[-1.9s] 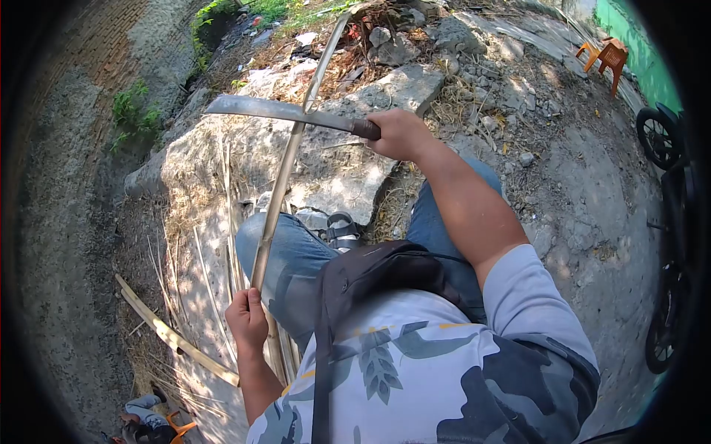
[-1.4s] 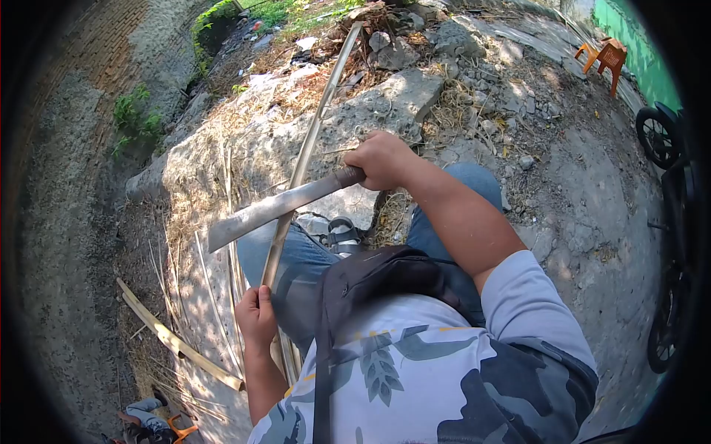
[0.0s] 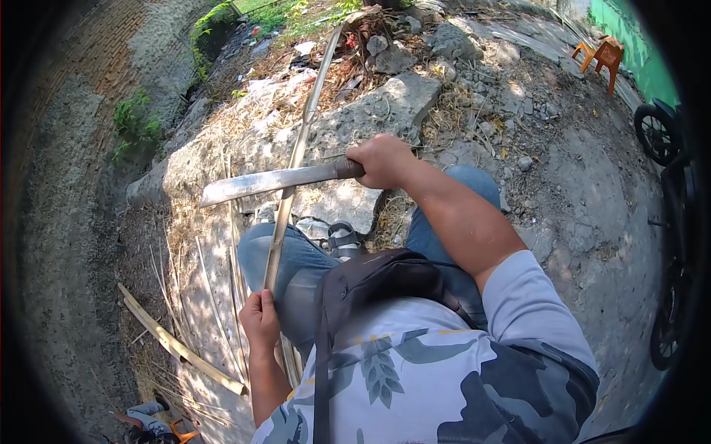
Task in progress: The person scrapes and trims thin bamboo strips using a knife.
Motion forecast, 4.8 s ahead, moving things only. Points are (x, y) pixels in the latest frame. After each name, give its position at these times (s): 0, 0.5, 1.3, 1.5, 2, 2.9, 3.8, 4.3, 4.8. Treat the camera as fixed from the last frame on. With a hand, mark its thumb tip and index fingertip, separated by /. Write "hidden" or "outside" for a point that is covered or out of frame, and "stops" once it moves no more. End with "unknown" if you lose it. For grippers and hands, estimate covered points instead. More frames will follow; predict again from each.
long steel machete with brown handle: (284, 178) (285, 203) (286, 146) (280, 170) (284, 174) (283, 201) (285, 175) (292, 210) (289, 195)
long thin bamboo strip: (298, 157) (305, 157) (282, 144) (292, 144) (296, 152) (301, 154) (298, 157) (316, 171) (316, 162)
right hand: (362, 175)/(361, 166) (361, 181)/(359, 174) (368, 158)/(367, 148) (363, 170)/(360, 161) (369, 165)/(365, 157) (361, 179)/(359, 172) (365, 168)/(364, 159) (362, 188)/(358, 183) (366, 179)/(361, 172)

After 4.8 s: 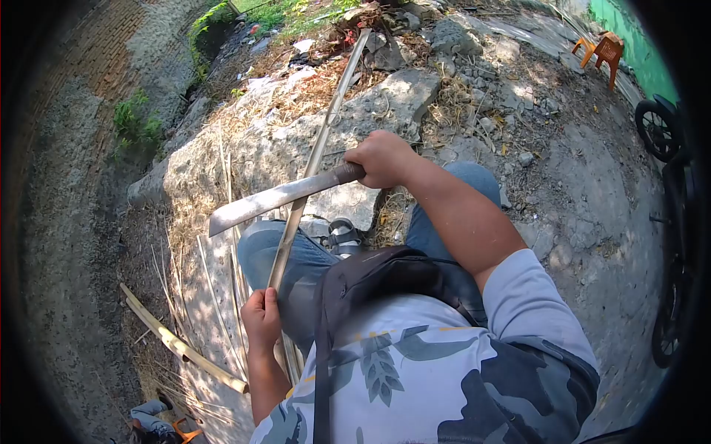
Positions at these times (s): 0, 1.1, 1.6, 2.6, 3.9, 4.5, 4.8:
long steel machete with brown handle: (288, 192) (289, 196) (291, 192) (279, 217) (275, 154) (281, 185) (283, 174)
long thin bamboo strip: (314, 159) (313, 166) (314, 162) (307, 149) (280, 143) (288, 159) (286, 163)
left hand: (270, 288)/(275, 301) (271, 290)/(275, 303) (271, 290)/(275, 302) (261, 287)/(267, 298) (260, 291)/(267, 300) stops

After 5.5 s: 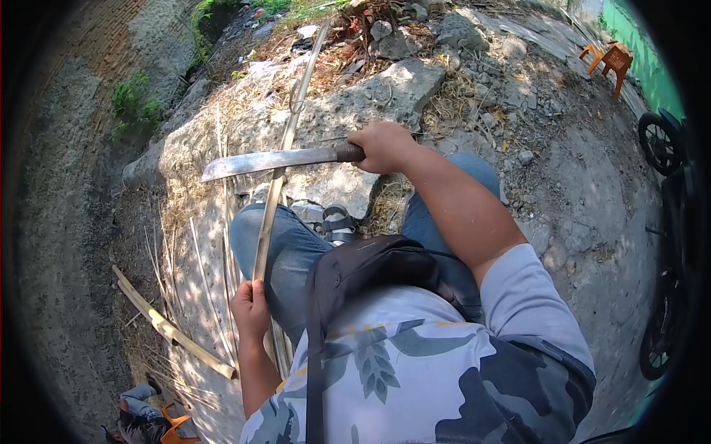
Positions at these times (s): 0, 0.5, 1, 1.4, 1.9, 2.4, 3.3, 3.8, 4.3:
long steel machete with brown handle: (283, 159) (285, 159) (286, 158) (269, 148) (280, 116) (274, 182) (274, 157) (275, 186) (253, 192)
long thin bamboo strip: (284, 150) (286, 150) (287, 150) (275, 134) (282, 143) (294, 137) (286, 143) (292, 144) (272, 131)
left hand: (257, 281)/(262, 289) (258, 279)/(264, 290) (258, 279)/(264, 289) (245, 274)/(251, 287) (245, 284)/(250, 298) (250, 279)/(254, 293) (249, 283)/(253, 294) (252, 283)/(255, 296) (248, 270)/(254, 282)
right hand: (357, 163)/(361, 152) (357, 167)/(360, 154) (357, 167)/(361, 155) (354, 158)/(354, 148) (359, 137)/(361, 128) (356, 159)/(355, 151) (357, 155)/(358, 145) (356, 158)/(355, 150) (334, 169)/(334, 159)

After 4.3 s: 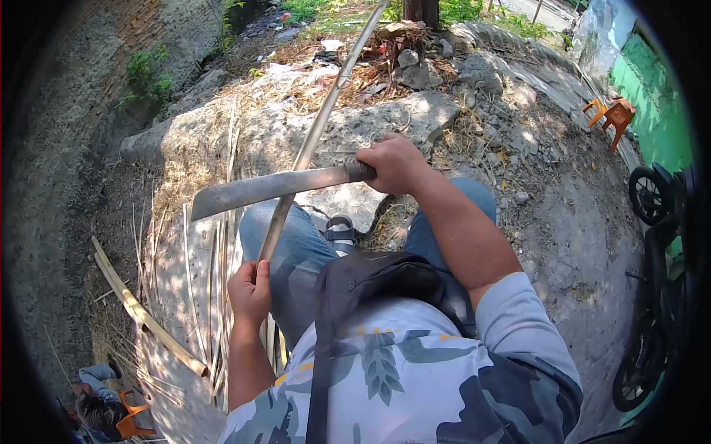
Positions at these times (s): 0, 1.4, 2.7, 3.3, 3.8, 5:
long steel machete with brown handle: (284, 183) (303, 131) (303, 146) (299, 180) stops
long thin bamboo strip: (315, 129) (325, 125) (329, 130) (332, 143) stops
left hand: (264, 261)/(265, 275) (269, 257)/(266, 273) (270, 267)/(267, 276) (272, 271)/(267, 281) stops
right hand: (368, 176)/(370, 167) (377, 162)/(379, 154) (383, 168)/(383, 161) (383, 176)/(380, 170) stops

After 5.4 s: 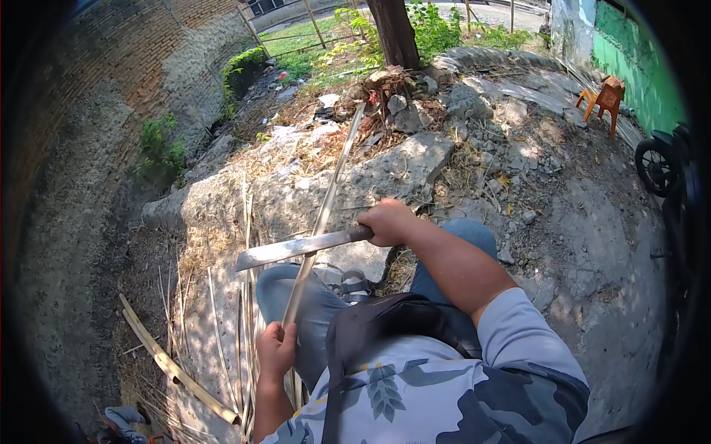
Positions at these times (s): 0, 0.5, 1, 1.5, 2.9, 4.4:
long steel machete with brown handle: (304, 245) (305, 244) (306, 242) (307, 245) (309, 244) (303, 228)

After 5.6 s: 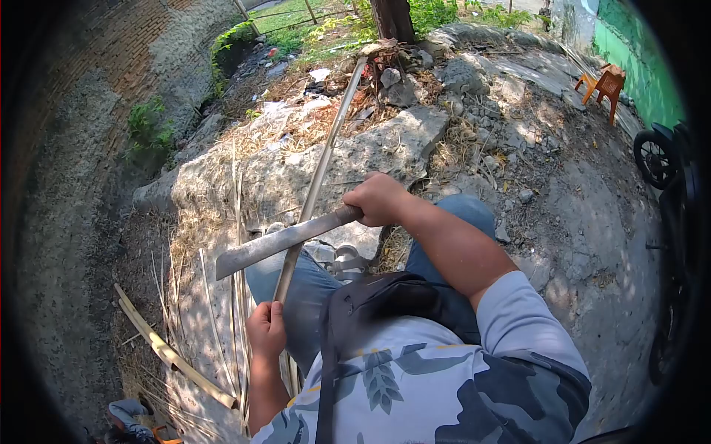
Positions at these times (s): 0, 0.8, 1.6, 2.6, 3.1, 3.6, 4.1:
long steel machete with brown handle: (290, 236) (289, 230) (291, 218) (294, 220) stops
long thin bamboo strip: (318, 178) (314, 179) (309, 183) (311, 185) (311, 188) stops

